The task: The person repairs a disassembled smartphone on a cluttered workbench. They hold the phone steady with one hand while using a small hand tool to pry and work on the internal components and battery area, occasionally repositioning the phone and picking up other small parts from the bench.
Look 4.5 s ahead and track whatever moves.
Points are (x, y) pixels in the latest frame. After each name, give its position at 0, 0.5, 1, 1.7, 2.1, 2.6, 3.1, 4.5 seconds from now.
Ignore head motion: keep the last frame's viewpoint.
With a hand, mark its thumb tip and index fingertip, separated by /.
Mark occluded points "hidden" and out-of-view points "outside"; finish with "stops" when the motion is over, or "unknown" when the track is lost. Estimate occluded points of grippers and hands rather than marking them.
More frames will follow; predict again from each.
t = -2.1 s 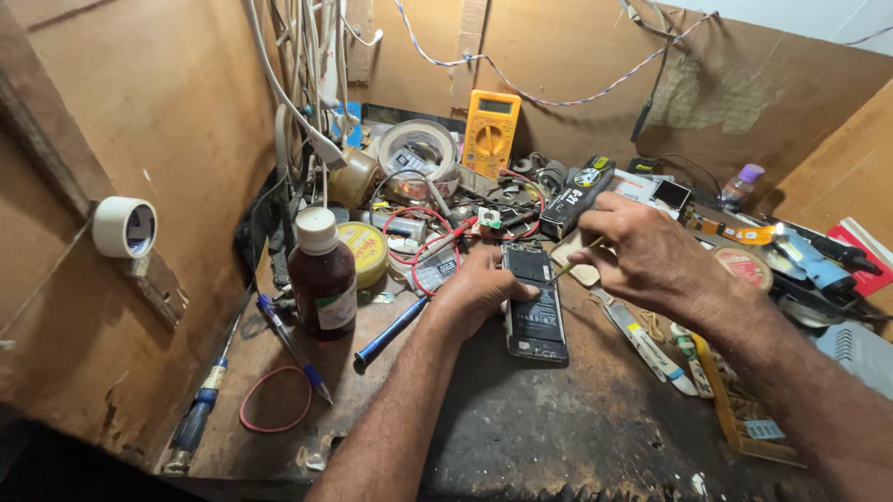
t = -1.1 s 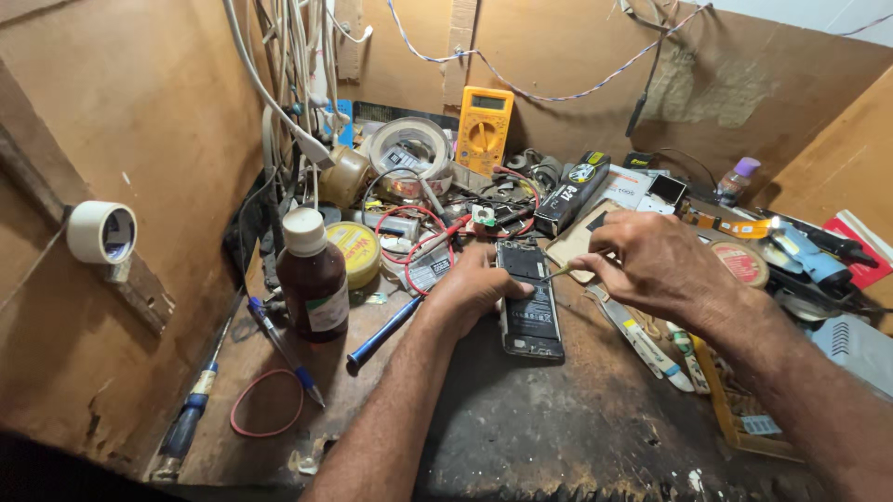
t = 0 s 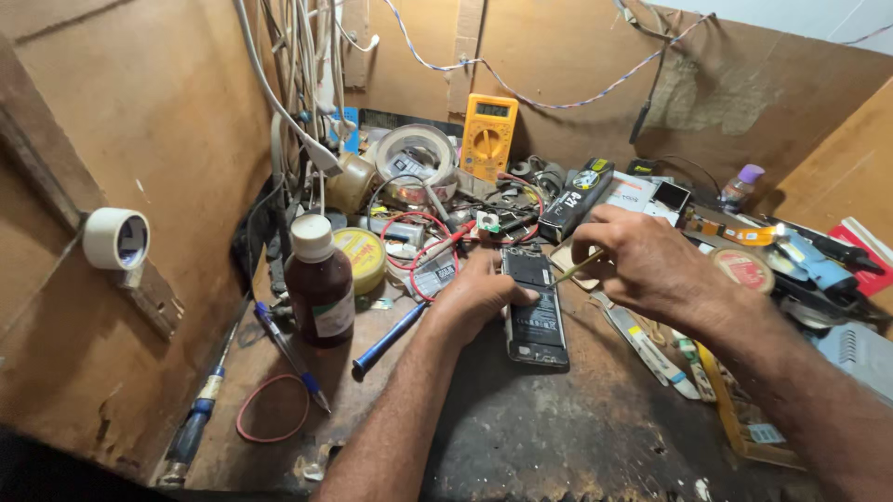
opened black smartphone: (534, 308) (534, 309) (534, 308) (530, 308) (530, 309) (531, 310) (534, 311) (540, 329)
small yellow screwdriver: (583, 262) (583, 263) (585, 264) (680, 251) (631, 306) (624, 288) (612, 285) (571, 269)
right hand: (586, 278)/(581, 258) (588, 273)/(585, 260) (577, 274)/(579, 260) (653, 251)/(651, 267) (601, 320)/(620, 317) (593, 294)/(607, 293) (587, 293)/(606, 290) (551, 275)/(565, 274)

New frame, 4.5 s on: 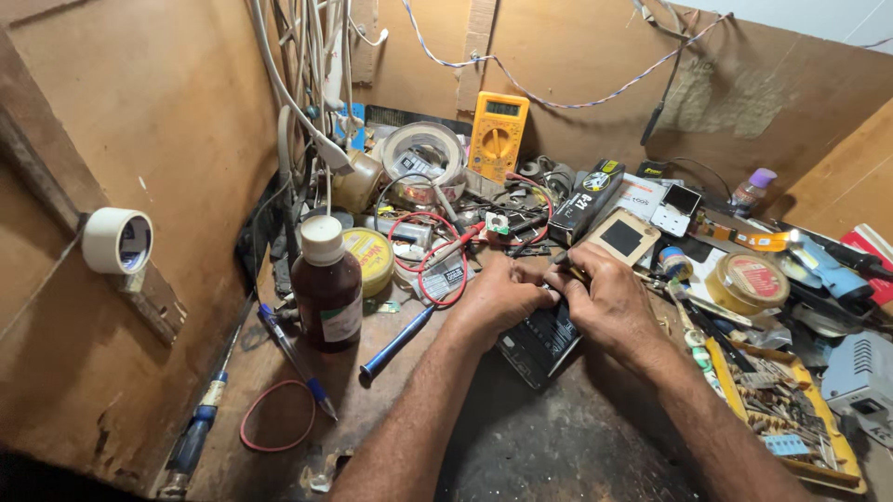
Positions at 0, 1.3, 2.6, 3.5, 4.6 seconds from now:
opened black smartphone: (544, 332) (545, 330) (536, 314) (536, 320) (549, 314)
small yellow screwdriver: (578, 272) (587, 276) (614, 237) (588, 251) (570, 231)
left hand: (553, 300)/(552, 290) (552, 302)/(554, 289) (533, 284)/(545, 275) stops
right hand: (558, 277)/(571, 277) (552, 279)/(556, 279) (589, 235)/(638, 195) (574, 253)/(612, 209) (560, 239)/(575, 207)

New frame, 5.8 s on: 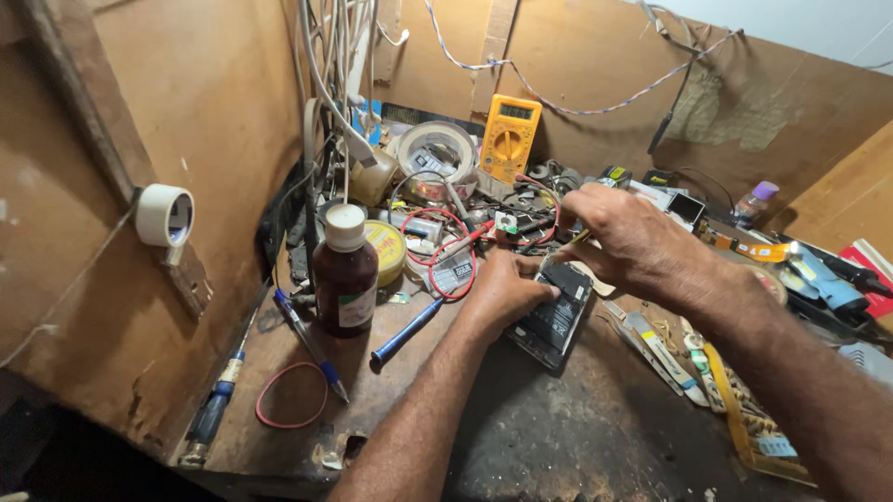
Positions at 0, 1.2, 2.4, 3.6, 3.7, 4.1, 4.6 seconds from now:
small yellow screwdriver: (575, 241) (570, 241) (574, 243) (563, 239) (572, 239) (562, 241) (554, 242)

